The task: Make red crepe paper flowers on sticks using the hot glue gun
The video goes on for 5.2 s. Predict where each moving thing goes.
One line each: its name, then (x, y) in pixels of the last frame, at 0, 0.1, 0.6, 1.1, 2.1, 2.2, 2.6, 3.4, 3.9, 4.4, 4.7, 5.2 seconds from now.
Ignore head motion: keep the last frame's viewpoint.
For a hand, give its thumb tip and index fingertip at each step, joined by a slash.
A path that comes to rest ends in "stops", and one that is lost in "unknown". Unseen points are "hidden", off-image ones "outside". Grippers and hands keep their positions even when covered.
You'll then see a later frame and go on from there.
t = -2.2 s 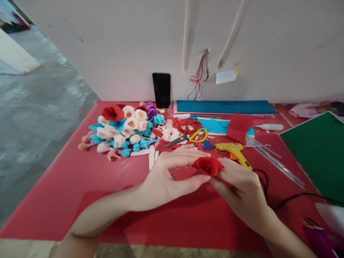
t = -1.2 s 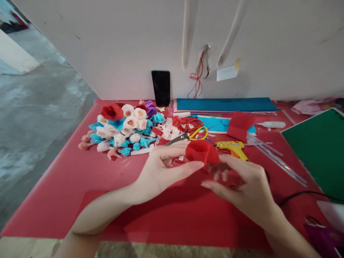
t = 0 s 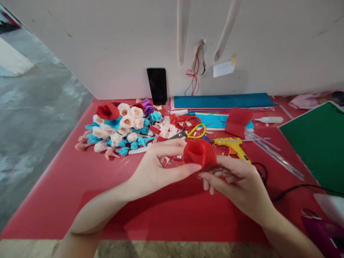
red crepe paper flower on a stick: (199, 155) (201, 155) (200, 155) (203, 156) (193, 182) (192, 183) (190, 183) (192, 186) (192, 186) (202, 188) (202, 188) (201, 185)
left hand: (199, 166)/(206, 163) (196, 163)/(209, 163) (197, 167)/(204, 166) (202, 167)/(206, 164) (211, 205)/(210, 189) (213, 204)/(208, 191) (204, 199)/(208, 194) (199, 192)/(201, 188) (197, 177)/(192, 190) (200, 187)/(195, 190) (197, 186)/(195, 192) (194, 179)/(191, 188)
right hand: (201, 174)/(201, 174) (201, 174)/(202, 174) (200, 174)/(201, 177) (205, 170)/(209, 182) (205, 196)/(216, 204) (206, 196)/(214, 204) (211, 197)/(205, 197) (213, 189)/(209, 193) (218, 193)/(209, 198) (211, 192)/(205, 192) (214, 192)/(210, 194) (226, 190)/(211, 186)

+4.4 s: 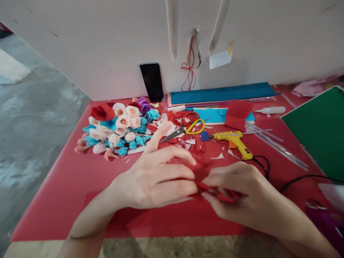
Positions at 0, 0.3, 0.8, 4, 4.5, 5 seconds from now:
red crepe paper flower on a stick: (198, 186) (198, 186) (196, 183) (191, 173) (198, 181) (199, 179)
left hand: (195, 185)/(189, 189) (192, 184)/(190, 190) (188, 178)/(186, 187) (179, 167)/(184, 175) unknown
right hand: (208, 189)/(202, 190) (211, 189)/(206, 192) (223, 187)/(206, 183) unknown

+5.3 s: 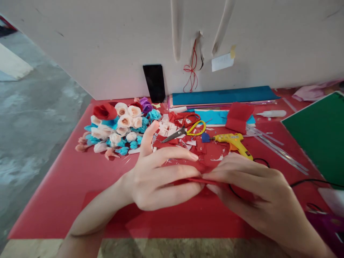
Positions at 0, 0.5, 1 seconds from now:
red crepe paper flower on a stick: (197, 180) (195, 179) (195, 168)
left hand: (191, 177)/(190, 188) (192, 175)/(191, 188) (188, 165)/(185, 175)
right hand: (214, 182)/(205, 181) (215, 180)/(205, 179) (230, 172)/(223, 171)

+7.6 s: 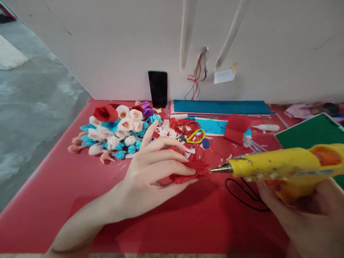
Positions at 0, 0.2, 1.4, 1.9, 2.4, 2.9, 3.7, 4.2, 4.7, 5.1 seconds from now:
red crepe paper flower on a stick: (191, 171) (175, 163) (196, 186) (199, 191) (198, 191) (201, 190) (204, 189) (203, 184) (201, 181) (200, 176)
yellow hot glue gun: hidden (297, 148) (240, 151) stops
left hand: (193, 172)/(189, 176) (180, 163)/(178, 166) (198, 188)/(198, 189) (201, 191)/(200, 197) (201, 191)/(200, 195) (203, 197)/(205, 202) (202, 193)/(206, 196) (199, 192)/(205, 191) (200, 185)/(200, 185) (200, 181)/(200, 179)

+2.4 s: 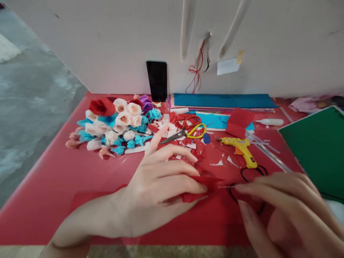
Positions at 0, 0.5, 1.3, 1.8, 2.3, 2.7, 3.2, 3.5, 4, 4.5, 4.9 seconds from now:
red crepe paper flower on a stick: (200, 189) (203, 188) (206, 186) (205, 181) (203, 178) (202, 173) (190, 159) (189, 155) (192, 155) (192, 157) (193, 158)
left hand: (203, 190)/(202, 194) (205, 196)/(207, 201) (205, 192)/(208, 194) (201, 190)/(207, 189) (202, 183)/(203, 183) (202, 178)/(201, 177) (192, 165)/(192, 165) (183, 160)/(187, 158) (185, 160)/(189, 159) (186, 162)/(189, 161) (188, 163)/(189, 161)

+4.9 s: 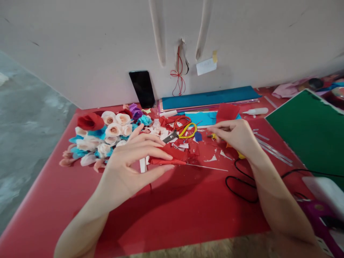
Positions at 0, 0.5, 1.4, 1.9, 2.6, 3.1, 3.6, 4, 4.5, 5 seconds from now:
red crepe paper flower on a stick: (172, 157) (172, 158) (180, 163) (180, 164) (180, 165) (177, 165) (177, 164) (177, 164) (182, 165) (185, 166)
left hand: (168, 163)/(167, 161) (170, 163)/(169, 161) (177, 169)/(178, 169) (177, 169)/(178, 169) (177, 171)/(178, 169) (175, 170)/(174, 170) (177, 172)/(174, 169) (177, 170)/(174, 168) (180, 172)/(181, 170) (184, 173)/(186, 174)
right hand: (209, 130)/(209, 131) (215, 127)/(213, 125) (205, 159)/(205, 166) (206, 145)/(206, 150) (196, 161)/(199, 168) (209, 137)/(207, 140) (206, 144)/(202, 140) (206, 135)/(198, 135) (191, 180)/(189, 174) (187, 176)/(189, 179)

